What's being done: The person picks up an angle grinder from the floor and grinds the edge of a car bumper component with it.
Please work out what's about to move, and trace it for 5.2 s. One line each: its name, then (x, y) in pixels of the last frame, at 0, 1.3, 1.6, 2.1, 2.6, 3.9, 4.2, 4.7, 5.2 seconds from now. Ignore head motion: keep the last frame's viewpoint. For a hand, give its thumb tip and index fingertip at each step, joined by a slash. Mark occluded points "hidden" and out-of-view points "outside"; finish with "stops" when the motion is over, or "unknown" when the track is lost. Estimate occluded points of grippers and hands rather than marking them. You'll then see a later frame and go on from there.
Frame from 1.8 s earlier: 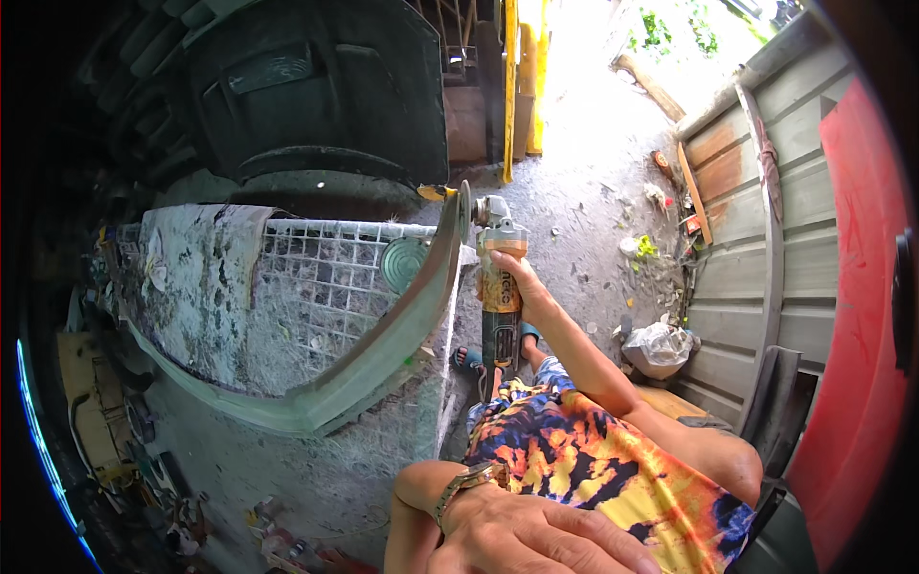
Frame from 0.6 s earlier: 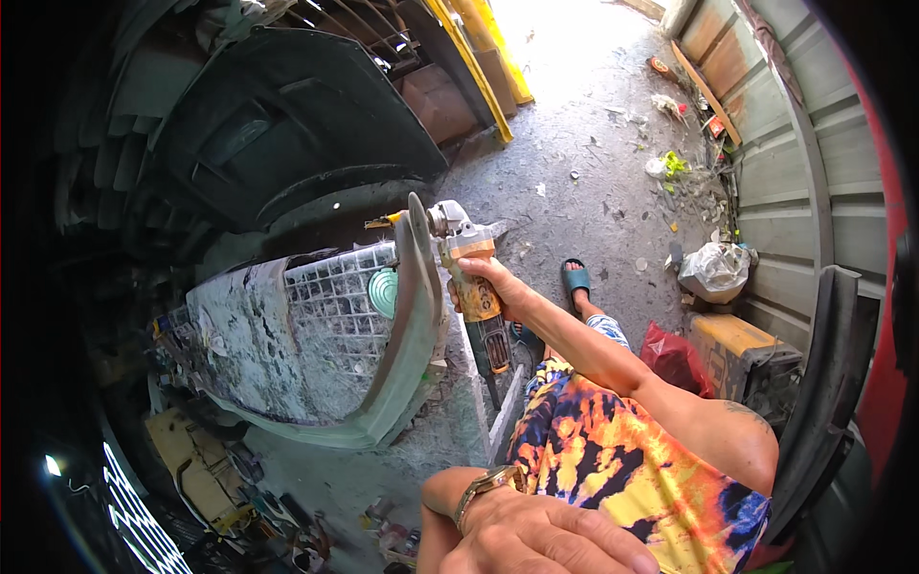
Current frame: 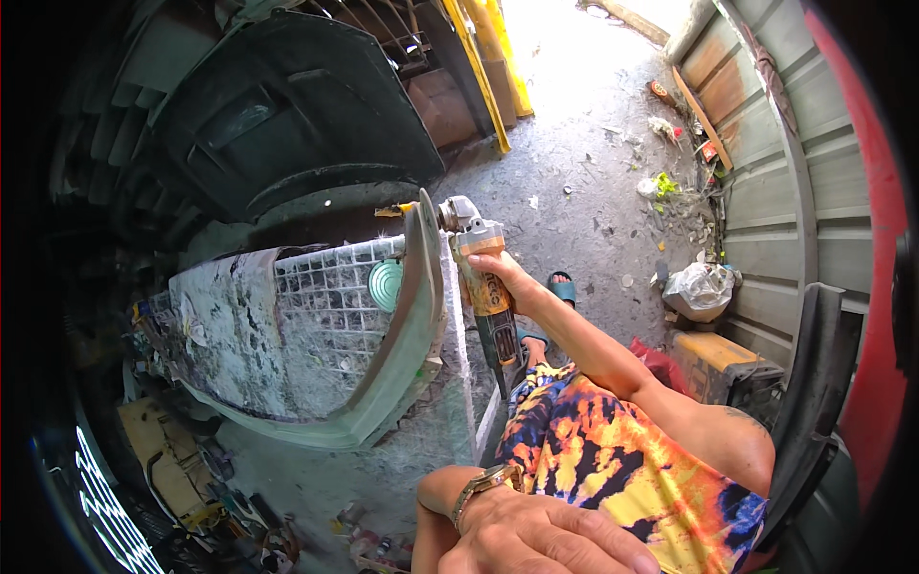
orange and black angle grinder: (485, 284) (532, 279) (563, 262) (565, 268) (553, 267) (517, 303) (495, 319) stops
left hand: outside outside (400, 275)/(367, 236) (372, 243)/(356, 216) (392, 326)/(342, 291) (407, 354)/(395, 330) outside outside outside
right hand: (470, 259)/(461, 262) (529, 249)/(517, 252) (564, 232)/(550, 238) (570, 234)/(555, 240) (552, 231)/(539, 237) (518, 267)/(501, 275) (493, 282)/(471, 298) (491, 279)/(479, 292) (485, 282)/(477, 293)

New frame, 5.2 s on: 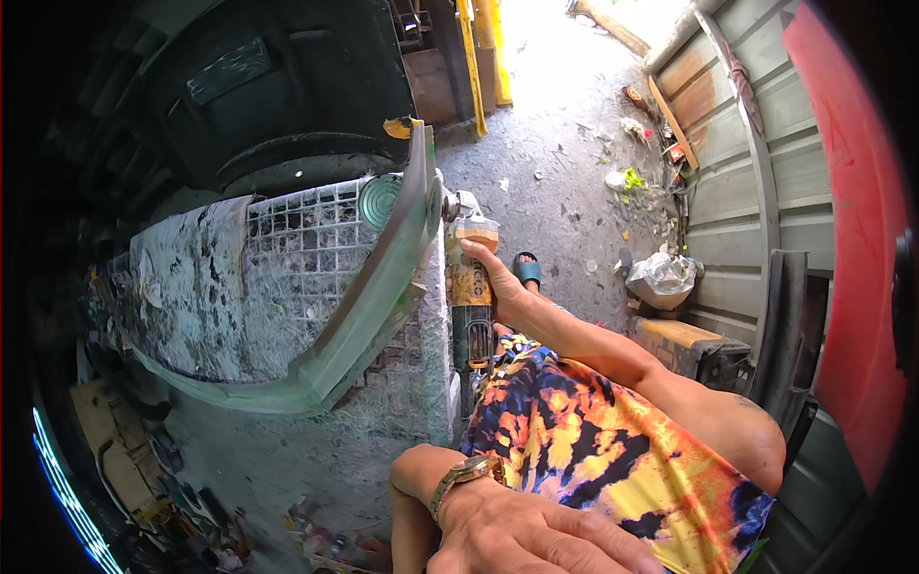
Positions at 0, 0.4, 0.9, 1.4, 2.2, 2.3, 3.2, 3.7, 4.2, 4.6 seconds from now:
orange and black angle grinder: (471, 277) (468, 277) (469, 270) (475, 261) (470, 258) (461, 257) (525, 262) (493, 264) (482, 261) (480, 259)
right hand: (466, 242)/(453, 256) (464, 241)/(452, 260) (466, 236)/(453, 256) (470, 225)/(457, 242) (469, 223)/(452, 244) (469, 211)/(450, 232) (538, 231)/(523, 235) (498, 229)/(482, 239) (490, 223)/(463, 240) (484, 222)/(463, 238)

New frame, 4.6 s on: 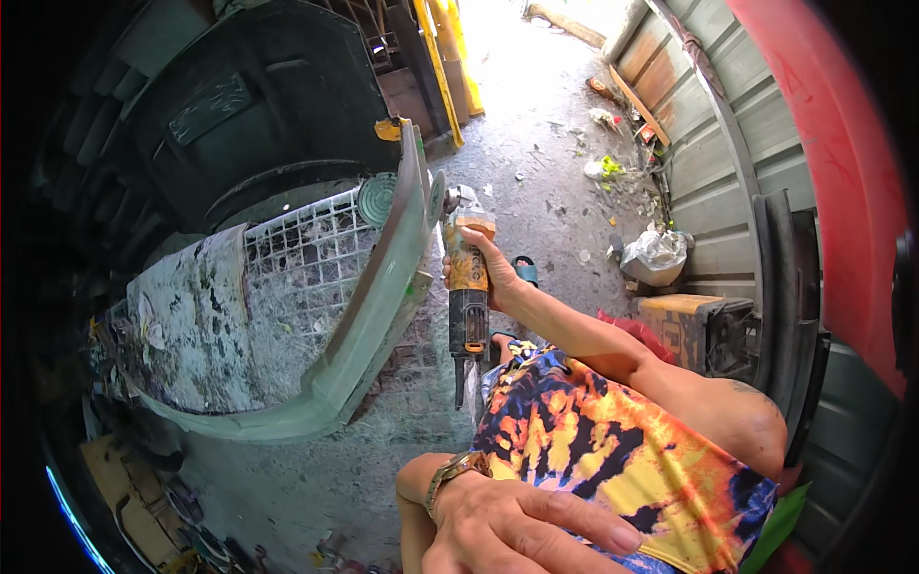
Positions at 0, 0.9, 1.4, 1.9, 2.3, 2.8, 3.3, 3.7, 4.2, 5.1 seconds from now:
orange and black angle grinder: (468, 264) (467, 267) (471, 258) (464, 253) (492, 245) (514, 255) (487, 261) (481, 270) (449, 298) (439, 306)
left hand: outside outside outside outside (356, 332)/(358, 332) (345, 298)/(294, 274) (344, 294)/(293, 267) (342, 264)/(294, 228) outside/(536, 517) unknown
right hand: (467, 228)/(450, 245) (465, 231)/(449, 251) (464, 223)/(453, 240) (462, 216)/(446, 236) (499, 208)/(478, 222) (524, 222)/(506, 230) (494, 223)/(475, 235) (484, 234)/(464, 247) (446, 259)/(426, 276) (432, 269)/(414, 287)

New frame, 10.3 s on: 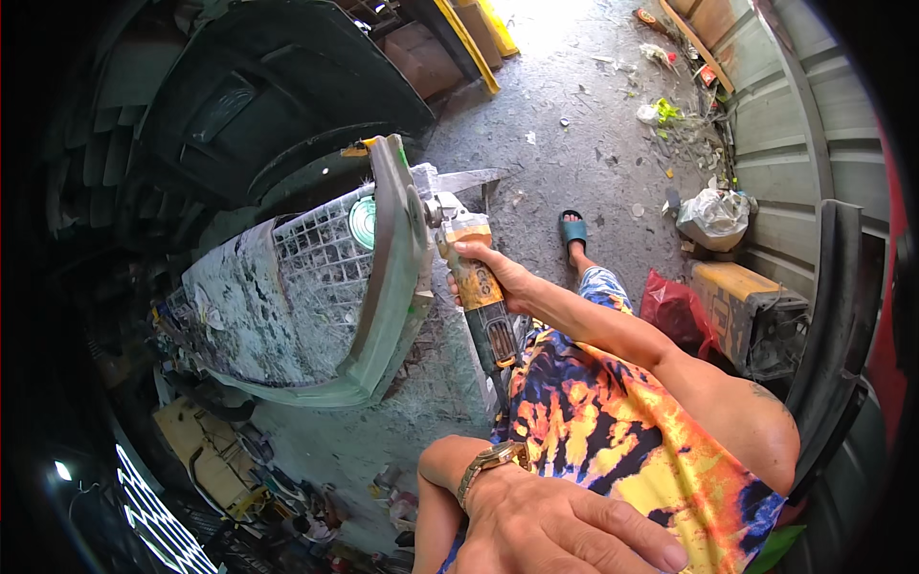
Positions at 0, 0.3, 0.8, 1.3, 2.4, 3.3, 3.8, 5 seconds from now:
orange and black angle grinder: (475, 277) (484, 269) (513, 244) (482, 270) (472, 282) (477, 284) (478, 286) (474, 276)
right hand: (457, 244)/(447, 260) (470, 233)/(457, 248) (516, 205)/(490, 220) (475, 232)/(457, 248) (459, 249)/(445, 266) (462, 249)/(451, 267) (465, 252)/(453, 268) (461, 241)/(448, 257)

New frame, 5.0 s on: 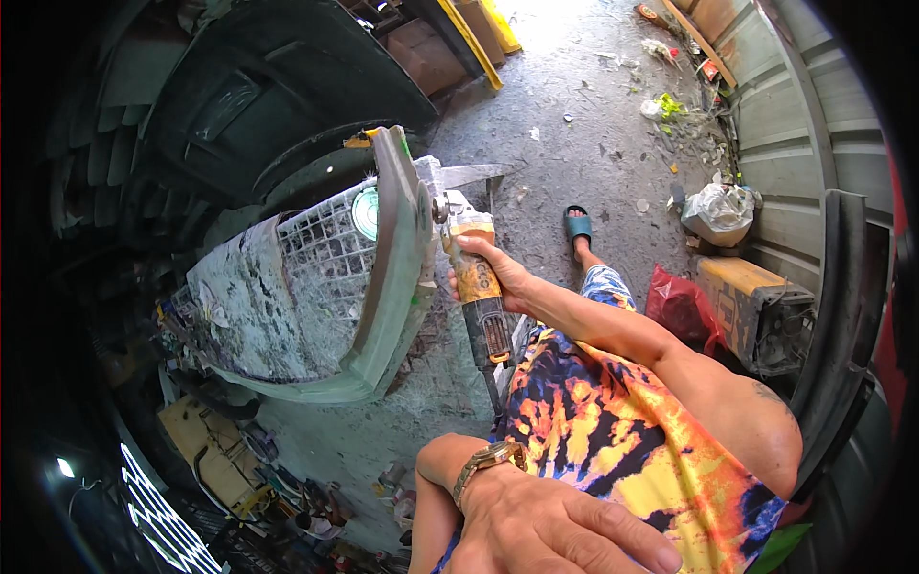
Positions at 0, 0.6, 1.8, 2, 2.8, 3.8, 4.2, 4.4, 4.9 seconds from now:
orange and black angle grinder: (475, 273) (475, 273) (478, 263) (476, 262) (476, 261) (490, 246) (480, 263) (467, 266) (456, 271)
left hand: outside outside outside outside outside (379, 241)/(340, 232) (334, 263)/(333, 269) (423, 316)/(426, 314) (506, 323)/(452, 285)
right hand: (462, 237)/(450, 254) (460, 239)/(448, 257) (464, 228)/(451, 247) (460, 228)/(450, 245) (456, 224)/(448, 243) (477, 228)/(468, 226) (462, 251)/(455, 240) (450, 269)/(445, 245) (438, 288)/(453, 253)

